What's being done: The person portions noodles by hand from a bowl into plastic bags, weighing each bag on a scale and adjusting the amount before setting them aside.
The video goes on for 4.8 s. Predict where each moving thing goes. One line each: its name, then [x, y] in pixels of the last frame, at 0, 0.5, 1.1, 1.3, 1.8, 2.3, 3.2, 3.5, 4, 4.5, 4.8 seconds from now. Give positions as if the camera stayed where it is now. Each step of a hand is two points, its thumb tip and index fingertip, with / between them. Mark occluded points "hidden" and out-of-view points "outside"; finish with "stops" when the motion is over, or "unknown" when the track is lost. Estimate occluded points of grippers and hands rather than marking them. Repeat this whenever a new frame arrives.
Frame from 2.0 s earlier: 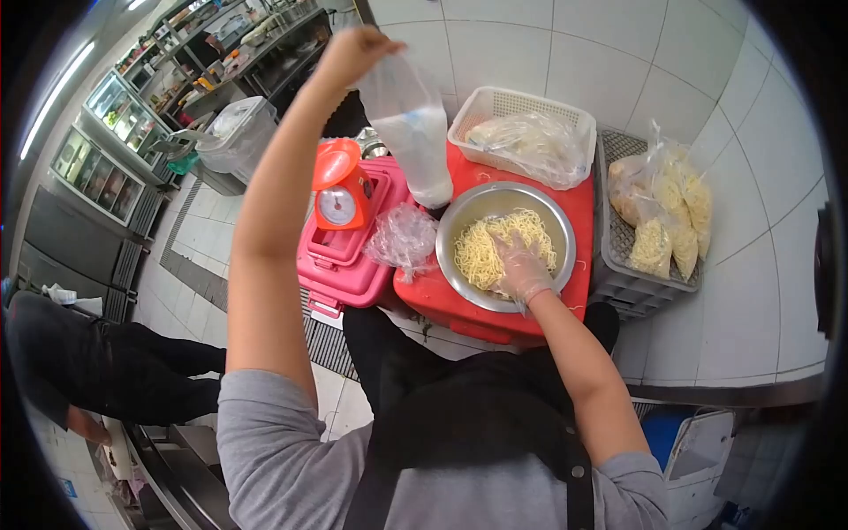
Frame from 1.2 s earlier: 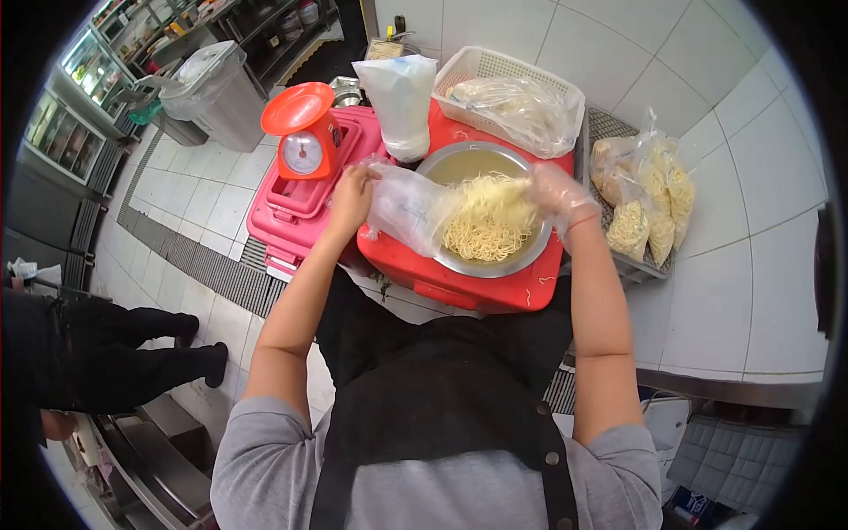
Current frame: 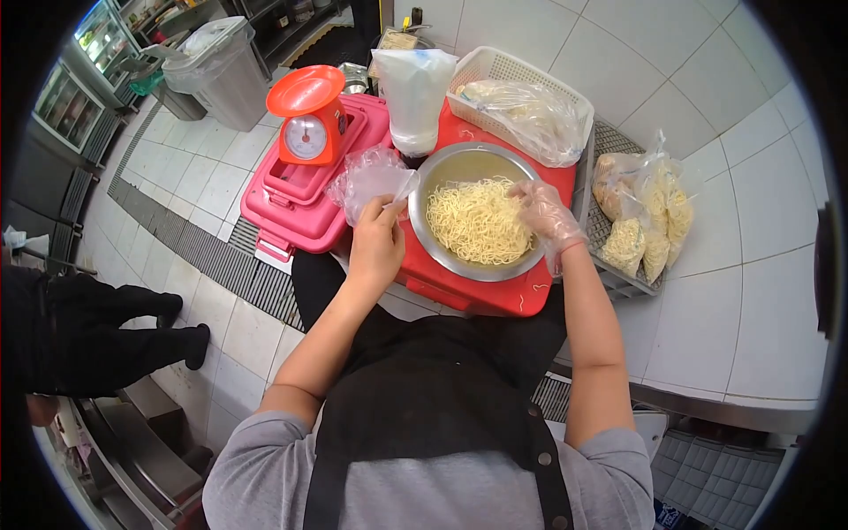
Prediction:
clear plastic bag: [384, 188] [386, 189] [387, 197] [395, 204] [399, 210] [451, 157] [479, 172] [510, 201] [494, 184] [406, 124] [290, 62]
left hand: [394, 224]/[403, 204] [394, 233]/[406, 211] [397, 237]/[407, 215] [404, 247]/[408, 224] [418, 229]/[428, 190] [451, 187]/[466, 141] [502, 190]/[501, 148] [504, 206]/[532, 171] [471, 184]/[487, 148] [363, 70]/[402, 40] [268, 25]/[303, 6]
right hand: [516, 213]/[509, 195] [493, 183]/[486, 180] [517, 183]/[509, 170] [503, 246]/[484, 195] [561, 156]/[558, 130] [718, 54]/[696, 26] [498, 176]/[492, 159] [486, 204]/[475, 197] [539, 171]/[522, 164] [502, 255]/[500, 201] [505, 234]/[507, 210]

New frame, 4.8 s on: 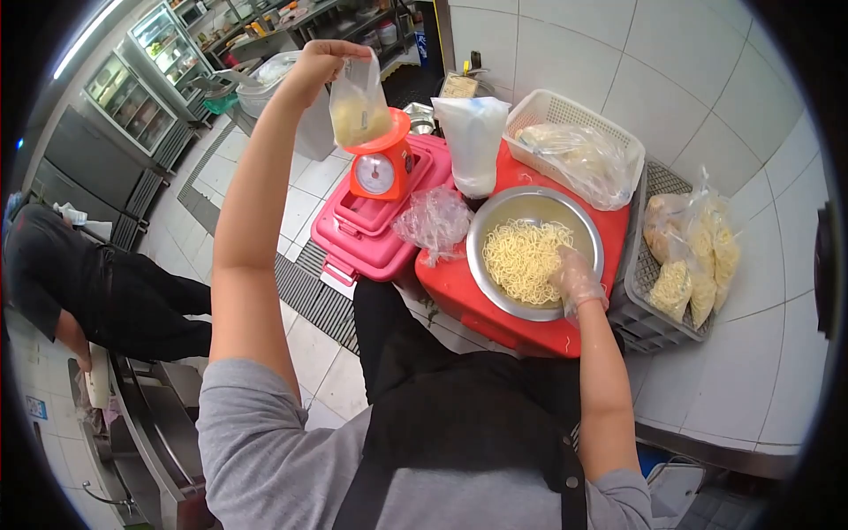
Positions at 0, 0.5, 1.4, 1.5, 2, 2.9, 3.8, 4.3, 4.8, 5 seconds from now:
clear plastic bag: [358, 106] [377, 125] [364, 112] [371, 123] [505, 226] [524, 244] [503, 247] [498, 225] [366, 109] [370, 109]
left hand: [336, 71]/[366, 55] [343, 133]/[361, 125] [353, 109]/[352, 84] [363, 112]/[363, 86] [485, 226]/[497, 180] [539, 259]/[539, 209] [501, 253]/[519, 213] [483, 228]/[502, 184] [356, 84]/[364, 58] [349, 108]/[353, 84]
right hand: [555, 276]/[559, 252] [592, 247]/[582, 237] [663, 145]/[650, 131] [627, 184]/[618, 178] [562, 256]/[559, 240] [716, 7]/outside [521, 234]/[521, 221] [545, 224]/[549, 223] [526, 293]/[541, 249] [526, 293]/[541, 250]

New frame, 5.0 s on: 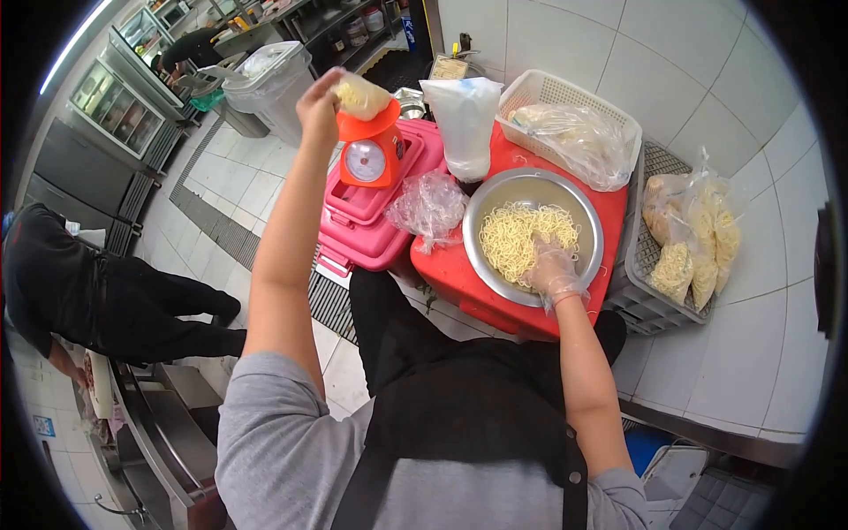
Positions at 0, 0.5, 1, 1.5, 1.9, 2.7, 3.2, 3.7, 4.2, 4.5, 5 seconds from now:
clear plastic bag: [358, 95] [352, 120] [352, 120] [361, 112] [355, 104] [474, 183] [539, 151] [536, 158] [511, 182] stops
steel bowl: [533, 237] [533, 237] [533, 237] [533, 237] [533, 237] [554, 261] [551, 261] [540, 258] stops
left hand: [335, 96]/[338, 71] [326, 167]/[318, 154] [326, 184]/[318, 175] [334, 119]/[338, 115] [334, 106]/[337, 73] [469, 162]/[476, 124] [542, 152]/[533, 121] [547, 139]/[544, 112] [502, 169]/[507, 156] [467, 92]/[445, 56] [461, 53]/[454, 53]

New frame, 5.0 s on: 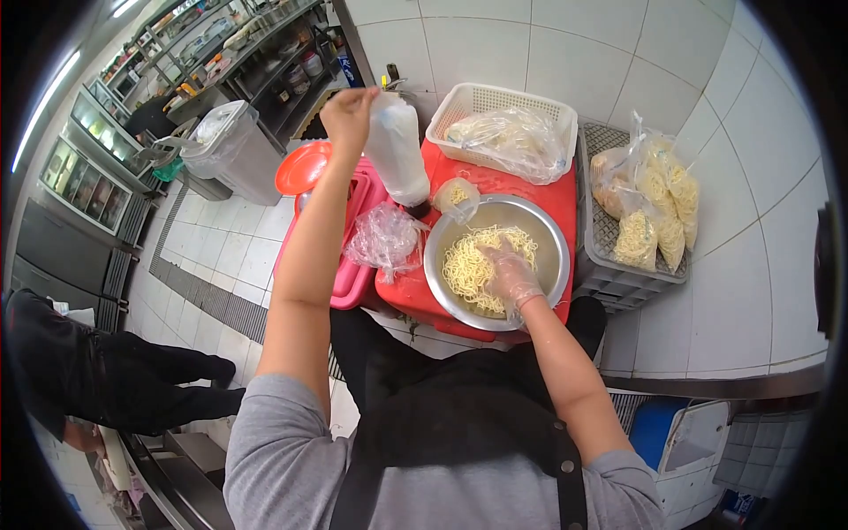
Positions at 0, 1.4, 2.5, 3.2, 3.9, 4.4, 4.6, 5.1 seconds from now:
clear plastic bag: [391, 132] [406, 241] [380, 241] [395, 243] [389, 240] [416, 233] [428, 236] [439, 238]
left hand: [375, 90]/[369, 91] [446, 263]/[434, 238] [393, 264]/[386, 232] [408, 272]/[394, 232] [397, 271]/[389, 232] [414, 268]/[415, 230] [420, 268]/[422, 227] [483, 265]/[481, 225]
right hand: [490, 289]/[479, 247] [493, 239]/[487, 220] [474, 230]/[474, 232] [508, 277]/[499, 253] [549, 186]/[542, 153] [513, 288]/[501, 251] [518, 266]/[510, 243] [560, 223]/[548, 213]

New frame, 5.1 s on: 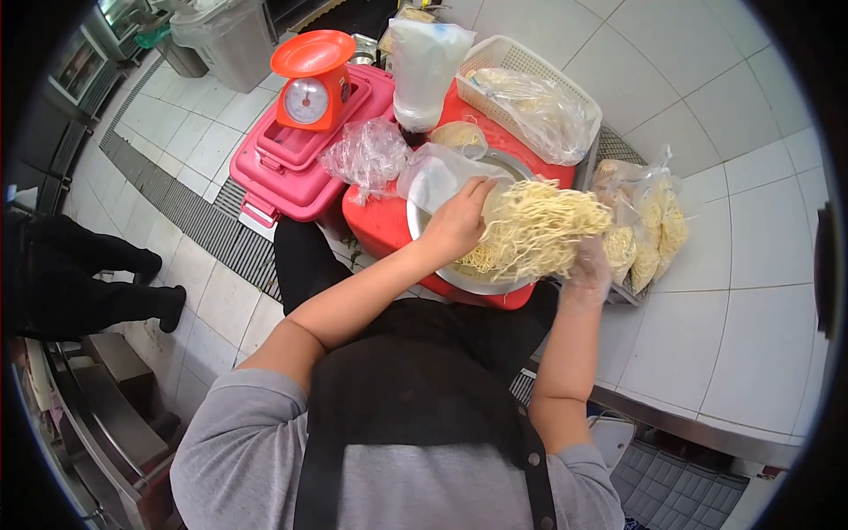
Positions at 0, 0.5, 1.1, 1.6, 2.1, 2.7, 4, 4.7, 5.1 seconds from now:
clear plastic bag: [444, 176] [449, 175] [479, 183] [495, 205] [478, 205] [464, 193] [465, 209] [461, 215] [474, 206]
left hand: [479, 220]/[494, 180] [478, 222]/[502, 183] [490, 212]/[526, 181] [498, 204]/[520, 156] [480, 215]/[503, 174] [460, 198]/[486, 153] [469, 207]/[490, 170] [461, 211]/[488, 173] [480, 214]/[497, 173]
right hand: [580, 213]/[568, 197] [505, 213]/[499, 205] [497, 222]/[490, 221] [494, 239]/[521, 185] [510, 188]/[508, 177] [489, 246]/[492, 231] [559, 147]/[555, 122] [496, 201]/[484, 188] [463, 231]/[498, 201]

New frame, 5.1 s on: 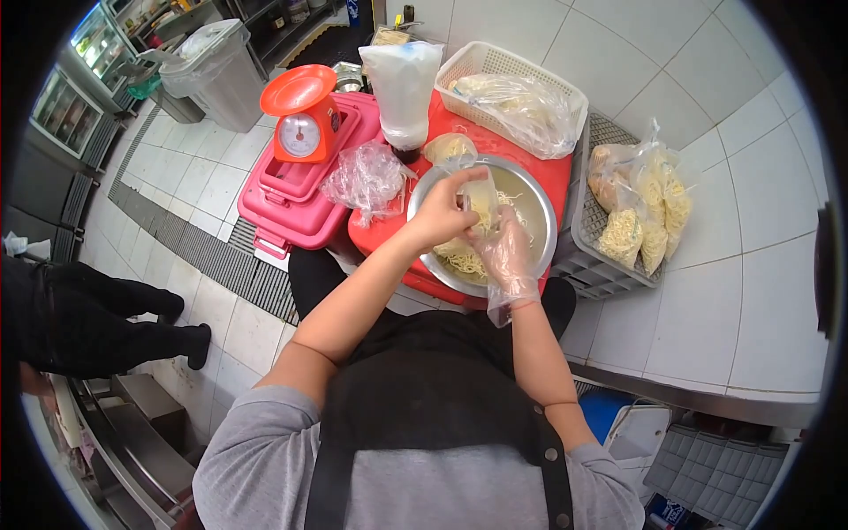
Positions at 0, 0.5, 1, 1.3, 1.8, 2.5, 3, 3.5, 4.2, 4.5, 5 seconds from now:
clear plastic bag: [470, 212] [459, 221] [472, 207] [469, 216] [466, 218] [329, 84] [298, 84] [283, 98] [284, 98] [296, 72] [423, 189]
left hand: [473, 219]/[486, 177] [459, 227]/[477, 178] [473, 219]/[485, 172] [469, 222]/[486, 171] [454, 215]/[478, 175] [304, 34]/[345, 9] [254, 71]/[269, 61] [241, 119]/[243, 117] [256, 108]/[258, 100] [275, 75]/[284, 43] [431, 210]/[445, 161]
right hand: [461, 238]/[492, 204] [478, 205]/[469, 197] [481, 227]/[485, 226] [500, 169]/[500, 176] [498, 236]/[497, 223] [471, 250]/[477, 221] [471, 251]/[477, 220] unknown

